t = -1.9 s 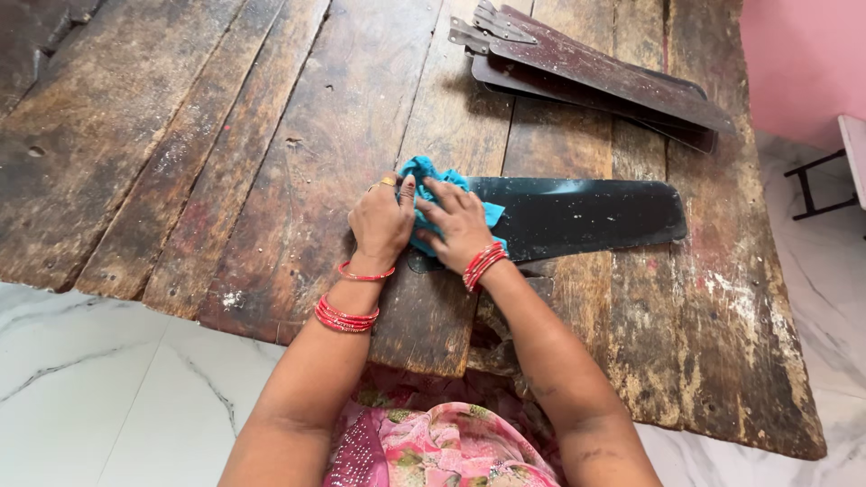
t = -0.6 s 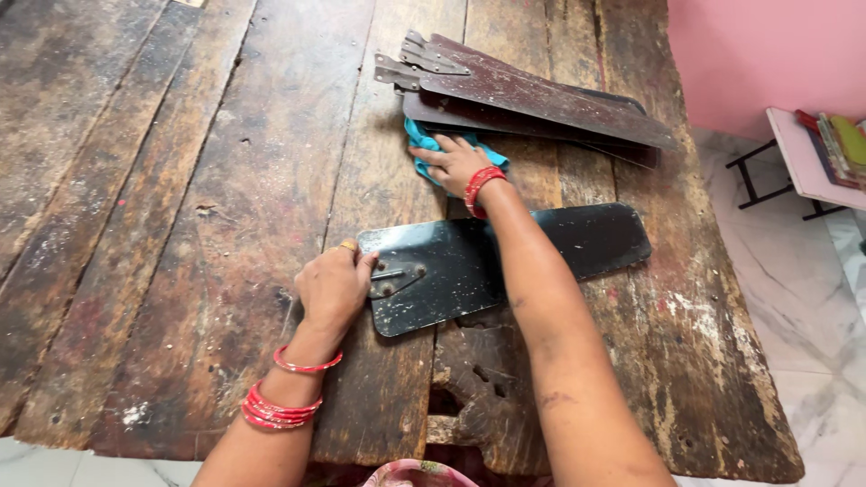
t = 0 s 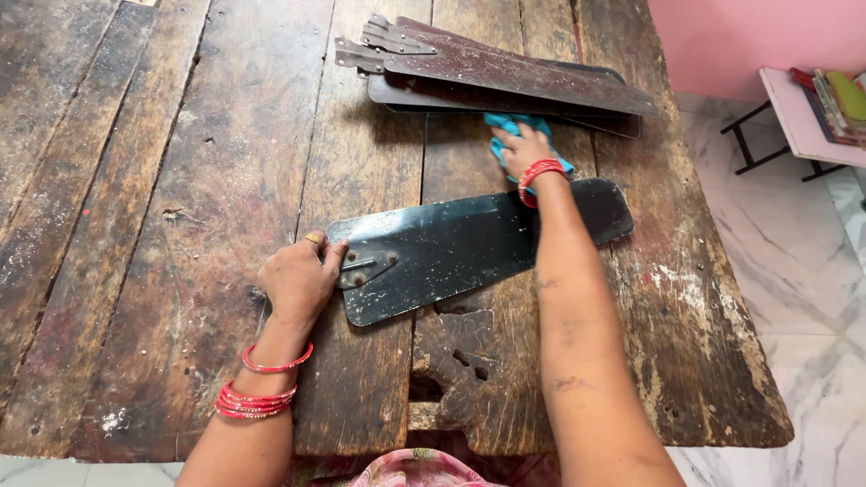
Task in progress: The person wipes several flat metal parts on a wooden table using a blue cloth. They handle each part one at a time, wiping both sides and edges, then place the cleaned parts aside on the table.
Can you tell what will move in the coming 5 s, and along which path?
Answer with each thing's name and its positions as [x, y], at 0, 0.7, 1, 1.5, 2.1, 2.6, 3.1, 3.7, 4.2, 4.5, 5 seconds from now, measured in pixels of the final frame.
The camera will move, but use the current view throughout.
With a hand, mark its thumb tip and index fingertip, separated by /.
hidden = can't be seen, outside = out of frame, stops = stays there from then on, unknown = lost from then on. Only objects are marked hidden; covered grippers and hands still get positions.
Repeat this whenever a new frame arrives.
blue cloth: [521, 142] [619, 182] [538, 195] [426, 243] [366, 254] [339, 265] [498, 234] [476, 204] [472, 251] [426, 291] [441, 247]
black metal fan blade: [474, 246] [482, 274] [483, 265] [482, 266] [483, 258] [474, 262] [465, 253] [473, 255] [437, 263] [461, 273] [451, 261]
left hand: [344, 242]/[323, 251] [346, 247]/[325, 244] [335, 250]/[319, 238] [326, 247]/[315, 239] [314, 247]/[291, 236] [308, 244]/[298, 241] [299, 239]/[288, 236] [312, 236]/[293, 240] [241, 244]/[222, 241] [329, 248]/[320, 234] [418, 210]/[409, 199]
right hand: [506, 151]/[495, 129] [617, 204]/[627, 165] [534, 227]/[530, 197] [446, 243]/[434, 210] [389, 266]/[368, 234] [361, 271]/[312, 265] [517, 206]/[518, 183] [462, 220]/[462, 193] [459, 265]/[444, 232] [436, 278]/[418, 254] [438, 255]/[428, 221]

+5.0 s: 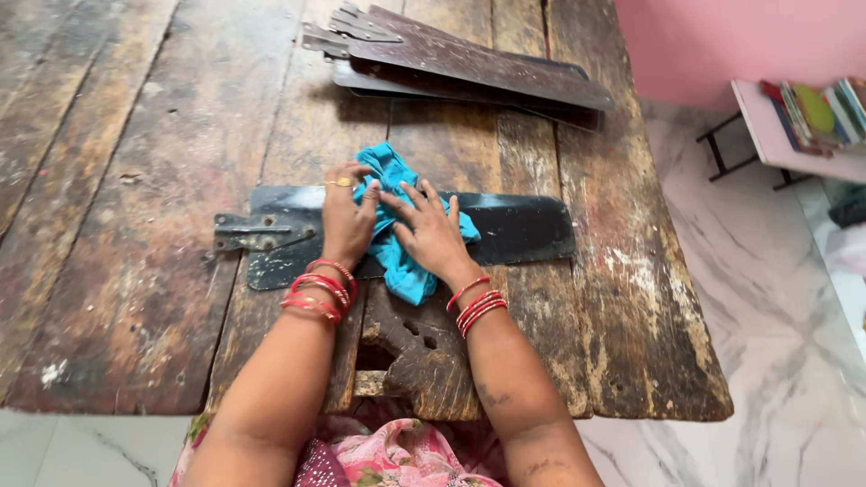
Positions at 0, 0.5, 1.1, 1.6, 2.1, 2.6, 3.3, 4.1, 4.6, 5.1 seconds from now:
blue cloth: [399, 223] [520, 200] [529, 200] [598, 207] [386, 245] [546, 189] [430, 172] [563, 184] [572, 198] [573, 207]
black metal fan blade: [406, 234] [411, 230] [411, 229] [378, 220] [321, 193] [322, 204] [375, 243] [360, 221] [362, 224] [405, 240]
left hand: [375, 184]/[367, 173] [432, 252]/[414, 187] [431, 258]/[407, 190] [402, 184]/[365, 173] [349, 147]/[320, 148] [341, 152]/[317, 157] [381, 184]/[366, 193] [390, 177]/[362, 176] [408, 221]/[403, 216] [438, 267]/[434, 271]
right hand: [397, 230]/[388, 198] [529, 194]/[535, 159] [491, 206]/[495, 181] [613, 210]/[632, 188] [384, 271]/[355, 245] [550, 195]/[545, 173] [402, 222]/[396, 199] [571, 186]/[603, 163] [613, 187]/[643, 176] [606, 183]/[630, 156]

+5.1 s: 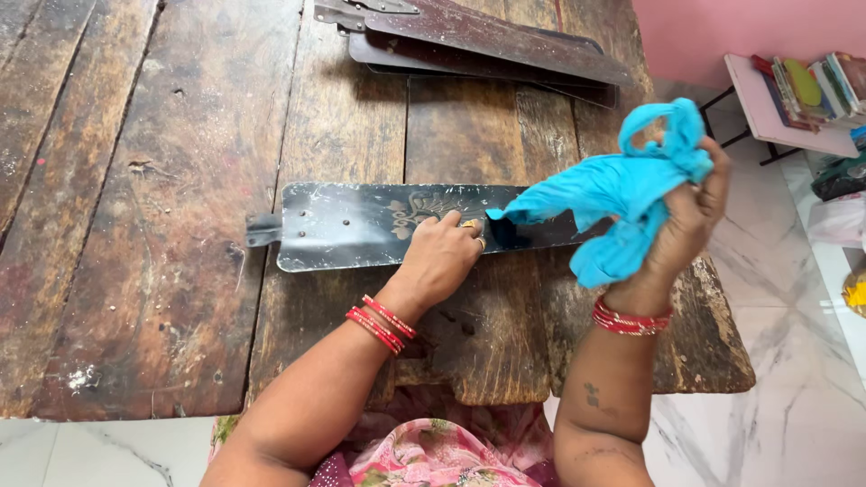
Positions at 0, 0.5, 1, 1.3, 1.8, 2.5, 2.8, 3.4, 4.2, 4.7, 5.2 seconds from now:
blue cloth: [625, 189] [484, 191] [593, 195] [513, 185] [443, 188] [333, 182] [353, 184] [508, 172] [492, 178] [412, 201] [480, 169]
black metal fan blade: [433, 223] [443, 220] [442, 218] [435, 217] [430, 224] [435, 199] [436, 199] [430, 206] [422, 209] [382, 208] [390, 204]
left hand: [468, 252]/[463, 256] [435, 245]/[403, 172] [430, 253]/[386, 173] [426, 250]/[382, 172] [329, 176]/[297, 169] [299, 141]/[268, 128] [342, 166]/[305, 132] [402, 267]/[386, 165] [378, 280]/[378, 182] [389, 235]/[363, 172] [426, 166]/[391, 134]
right hand: [665, 164]/[693, 135] [444, 216]/[450, 171] [570, 187]/[582, 161] [474, 200]/[486, 168] [413, 209]/[410, 171] [303, 248]/[288, 208] [322, 242]/[313, 200] [468, 184]/[487, 148] [454, 196]/[461, 159] [383, 239]/[368, 199] [457, 184]/[460, 147]

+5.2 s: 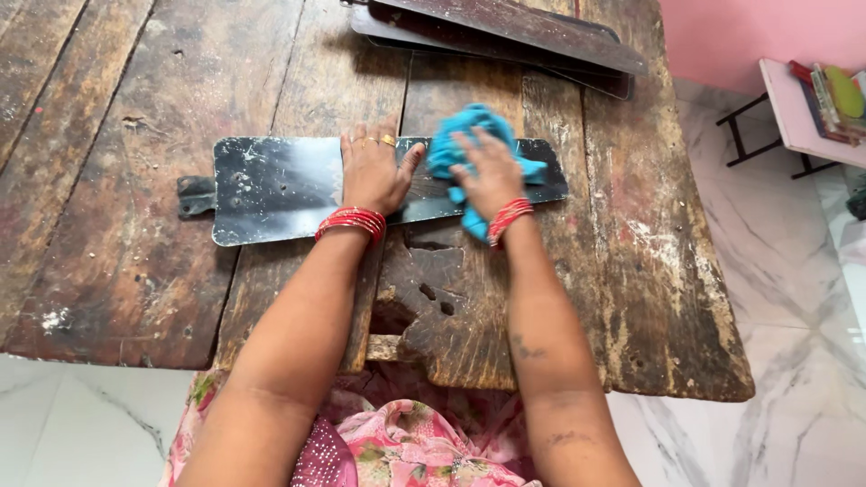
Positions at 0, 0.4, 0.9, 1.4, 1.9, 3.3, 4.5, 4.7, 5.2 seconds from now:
blue cloth: [476, 156] [526, 163] [525, 157] [458, 153] [519, 156] [527, 173] [341, 133] [325, 152] [474, 104]
black metal fan blade: [386, 183] [386, 185] [383, 186] [387, 188] [453, 156] [457, 158] [427, 156] [424, 157] [440, 142]
left hand: [421, 147]/[391, 116] [435, 151]/[408, 126] [440, 148]/[403, 115] [464, 173]/[429, 121] [353, 115]/[337, 97] [315, 124]/[285, 122] [261, 108]/[288, 60] [242, 108]/[264, 60] [313, 113]/[322, 72]
right hand: [453, 169]/[458, 134] [482, 162]/[511, 129] [492, 153]/[513, 119] [423, 172]/[416, 131] [513, 151]/[505, 119] [532, 158]/[529, 150] [346, 108]/[336, 56] [333, 179]/[322, 141] [480, 91]/[494, 68]

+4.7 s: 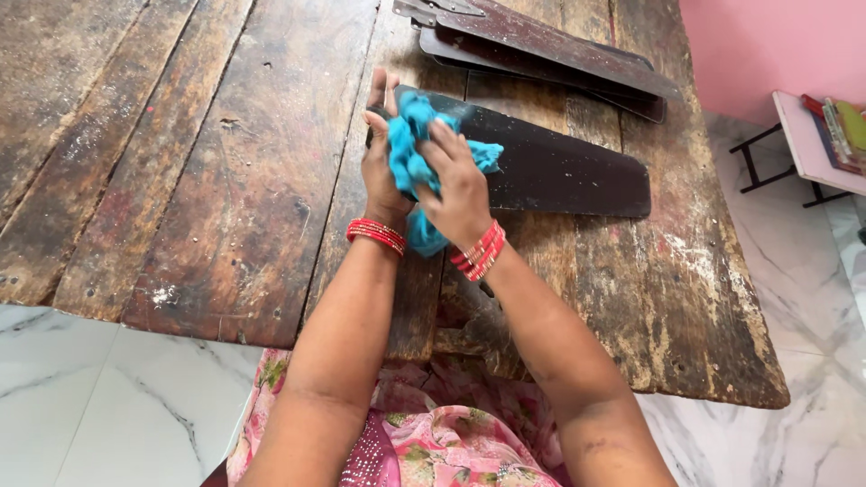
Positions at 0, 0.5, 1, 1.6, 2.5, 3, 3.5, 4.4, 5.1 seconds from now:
blue cloth: [422, 156] [566, 115] [502, 112] [473, 53] [542, 139] [558, 140] [543, 141] [607, 170] [526, 170]
black metal fan blade: [517, 162] [538, 149] [551, 161] [557, 159] [555, 156] [556, 158] [551, 155] [539, 161] [436, 154]
left hand: [361, 113]/[376, 71] [427, 118]/[431, 82] [437, 148]/[432, 107] [448, 150]/[433, 115] [441, 143]/[434, 110] [441, 143]/[434, 112] [431, 137]/[425, 113] [328, 113]/[335, 99] [473, 143]/[453, 126]
right hand: [425, 181]/[422, 145] [574, 104]/[588, 83] [508, 80]/[522, 80] [508, 25]/[504, 28] [544, 100]/[557, 98] [568, 98]/[573, 120] [554, 93]/[561, 101] [620, 134]/[639, 130] [519, 146]/[530, 145]

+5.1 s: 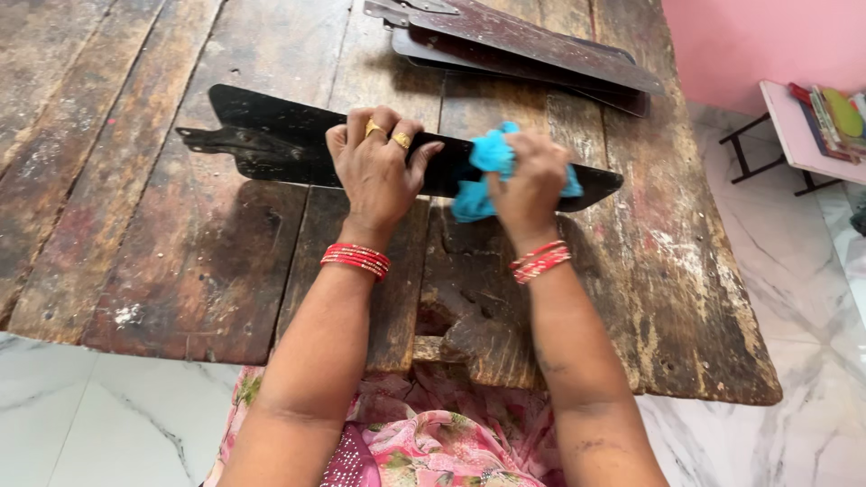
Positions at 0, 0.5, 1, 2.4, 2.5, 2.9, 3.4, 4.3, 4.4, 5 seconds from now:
blue cloth: [498, 169] [542, 178] [504, 172] [611, 185] [604, 188] [557, 174] [559, 172] [521, 165] [535, 167] [403, 138]
black metal fan blade: [403, 156] [397, 157] [406, 159] [412, 160] [413, 160] [413, 159] [413, 159] [449, 159] [461, 157] [472, 150]
left hand: [440, 143]/[419, 127] [435, 141]/[417, 133] [437, 140]/[421, 133] [437, 140]/[424, 137] [437, 141]/[424, 138] [438, 143]/[423, 139] [442, 142]/[425, 138] [418, 128]/[395, 117] [410, 122]/[381, 113] [367, 111]/[361, 117]
right hand: [490, 145]/[501, 144] [541, 144]/[550, 149] [497, 145]/[510, 138] [660, 176]/[637, 162] [648, 172]/[630, 161] [565, 151]/[594, 146] [574, 143]/[585, 145] [509, 144]/[527, 138] [534, 146]/[550, 143] [378, 124]/[403, 107]

